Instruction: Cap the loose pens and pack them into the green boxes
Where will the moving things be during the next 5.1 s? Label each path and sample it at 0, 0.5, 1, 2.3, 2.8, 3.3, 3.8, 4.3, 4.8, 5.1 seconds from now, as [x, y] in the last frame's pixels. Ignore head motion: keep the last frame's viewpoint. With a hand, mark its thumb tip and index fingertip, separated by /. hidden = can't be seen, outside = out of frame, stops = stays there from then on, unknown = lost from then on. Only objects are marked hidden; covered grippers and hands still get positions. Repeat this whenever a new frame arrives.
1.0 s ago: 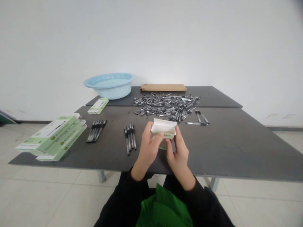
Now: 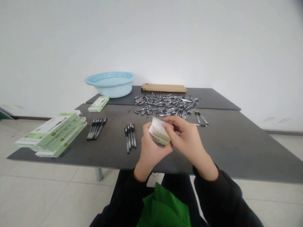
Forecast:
green and white pen box: [160, 136] [161, 135] [157, 139] [108, 148] [113, 149] [112, 150] [113, 148] stops
black capped gel pen: [134, 136] [134, 136] [134, 136] [143, 129] [108, 123] hidden hidden hidden hidden hidden
black capped gel pen: [132, 135] [132, 135] [132, 135] [132, 135] [132, 135] [132, 135] [132, 135] [141, 134] [132, 107] [109, 124]
left hand: [170, 141]/[155, 125] [169, 140]/[156, 124] [163, 143]/[150, 127] [123, 147]/[88, 136] [125, 149]/[100, 138] [124, 149]/[98, 137] [125, 148]/[98, 137] [125, 147]/[99, 136] stops
right hand: [165, 127]/[162, 123] [167, 126]/[160, 130] [171, 126]/[158, 135] [142, 127]/[144, 129] [106, 129]/[104, 128] [104, 137]/[99, 136] [134, 129]/[135, 131] [138, 132]/[141, 129] [139, 103]/[138, 106] [118, 124]/[119, 125]

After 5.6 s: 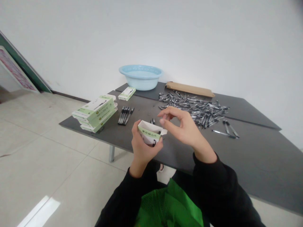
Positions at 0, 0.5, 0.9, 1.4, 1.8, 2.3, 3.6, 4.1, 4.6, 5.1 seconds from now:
green and white pen box: [150, 135] [137, 132] [137, 132] [137, 132] [137, 132] [137, 132] [136, 133] [126, 136] [103, 142] [112, 134]
black capped gel pen: [154, 122] [154, 122] [165, 131] [174, 94] [144, 116] hidden hidden hidden hidden hidden
black capped gel pen: [151, 122] [151, 122] [151, 122] [151, 122] [151, 122] [151, 122] [142, 115] hidden hidden hidden
left hand: [159, 138]/[141, 121] [146, 133]/[126, 118] [146, 132]/[127, 117] [145, 133]/[126, 118] [146, 133]/[126, 119] [146, 133]/[127, 118] [146, 134]/[126, 119] [137, 135]/[114, 122] [115, 140]/[88, 126] [124, 133]/[102, 118]
right hand: [162, 120]/[159, 118] [156, 122]/[157, 124] [160, 127]/[162, 125] [177, 86]/[173, 91] [142, 116]/[142, 117] [156, 118]/[155, 120] [138, 118]/[139, 118] [142, 115]/[140, 112] [114, 113]/[119, 110] [139, 122]/[135, 116]

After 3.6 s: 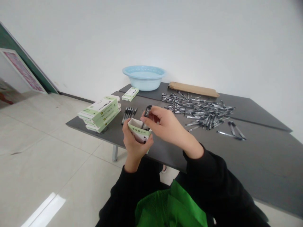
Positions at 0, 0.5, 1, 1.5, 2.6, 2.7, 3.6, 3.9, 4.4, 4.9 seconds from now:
green and white pen box: [140, 133] [130, 136] [107, 143] [116, 135] [158, 123] stops
black capped gel pen: [134, 113] [134, 113] hidden hidden [184, 136] [184, 136] [189, 80] [175, 91] hidden hidden
left hand: [149, 135]/[130, 120] [140, 135]/[118, 122] [120, 140]/[94, 126] [128, 133]/[107, 118] [164, 123]/[152, 108] [163, 123]/[152, 108] stops
right hand: [143, 119]/[143, 119] [146, 116]/[144, 113] [118, 114]/[122, 111] [142, 123]/[139, 116] [182, 123]/[182, 127] [181, 126]/[183, 129] [186, 69]/[195, 47] [172, 85]/[180, 63] [160, 100]/[156, 107] [176, 122]/[175, 125]

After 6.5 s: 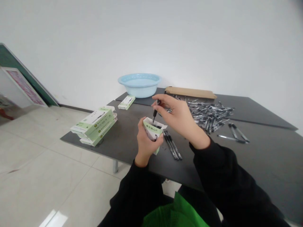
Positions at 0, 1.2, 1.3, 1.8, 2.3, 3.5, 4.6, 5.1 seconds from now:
green and white pen box: [154, 132] [153, 134] [153, 134] [153, 134] [152, 133] [147, 131] [152, 134] [153, 134]
black capped gel pen: [175, 145] [179, 143] [180, 141] [172, 91] [151, 116] hidden hidden hidden
black capped gel pen: [170, 146] [170, 146] [170, 146] [170, 146] [170, 146] [163, 148] [152, 123] hidden
left hand: [160, 134]/[146, 118] [159, 134]/[145, 119] [159, 134]/[145, 119] [158, 134]/[145, 118] [158, 134]/[145, 118] [155, 132]/[138, 119] [159, 136]/[146, 119] [159, 136]/[145, 119]
right hand: [156, 107]/[150, 102] [174, 134]/[171, 128] [175, 131]/[170, 123] [179, 89]/[181, 70] [154, 116]/[146, 115] [160, 146]/[164, 147] [149, 118]/[147, 113] [167, 118]/[164, 119]

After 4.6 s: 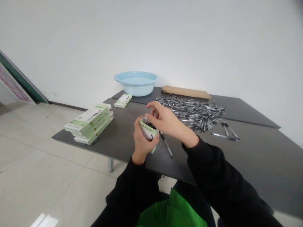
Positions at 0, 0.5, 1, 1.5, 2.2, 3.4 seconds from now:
black capped gel pen: [167, 145] [167, 145] [172, 139] [167, 100] [147, 118] hidden
left hand: [157, 134]/[143, 117] [156, 134]/[143, 117] [156, 134]/[143, 117] [157, 134]/[143, 117] [157, 134]/[144, 118] [154, 139]/[133, 122]
right hand: [147, 116]/[145, 111] [164, 116]/[161, 118] [168, 132]/[170, 134] [167, 98]/[164, 97] [145, 120]/[144, 125] [186, 133]/[182, 133]

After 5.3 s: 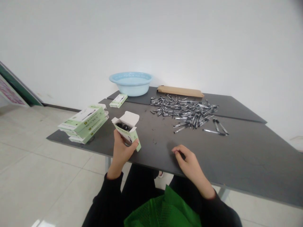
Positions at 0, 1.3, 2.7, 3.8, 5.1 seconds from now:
green and white pen box: [128, 133] [123, 121] [120, 122] stops
clear gel pen with black grip: [214, 132] [214, 132] [208, 132] hidden hidden
clear gel pen with black grip: [223, 127] [223, 127] hidden [215, 126] [216, 126]
left hand: [136, 138]/[125, 131] [128, 122]/[126, 114] [181, 124]/[180, 117] [180, 122]/[180, 116] [186, 130]/[187, 123]
right hand: [176, 152]/[172, 154] [176, 155]/[171, 155] [213, 121]/[214, 119] [197, 119]/[198, 112] [198, 133]/[196, 126]

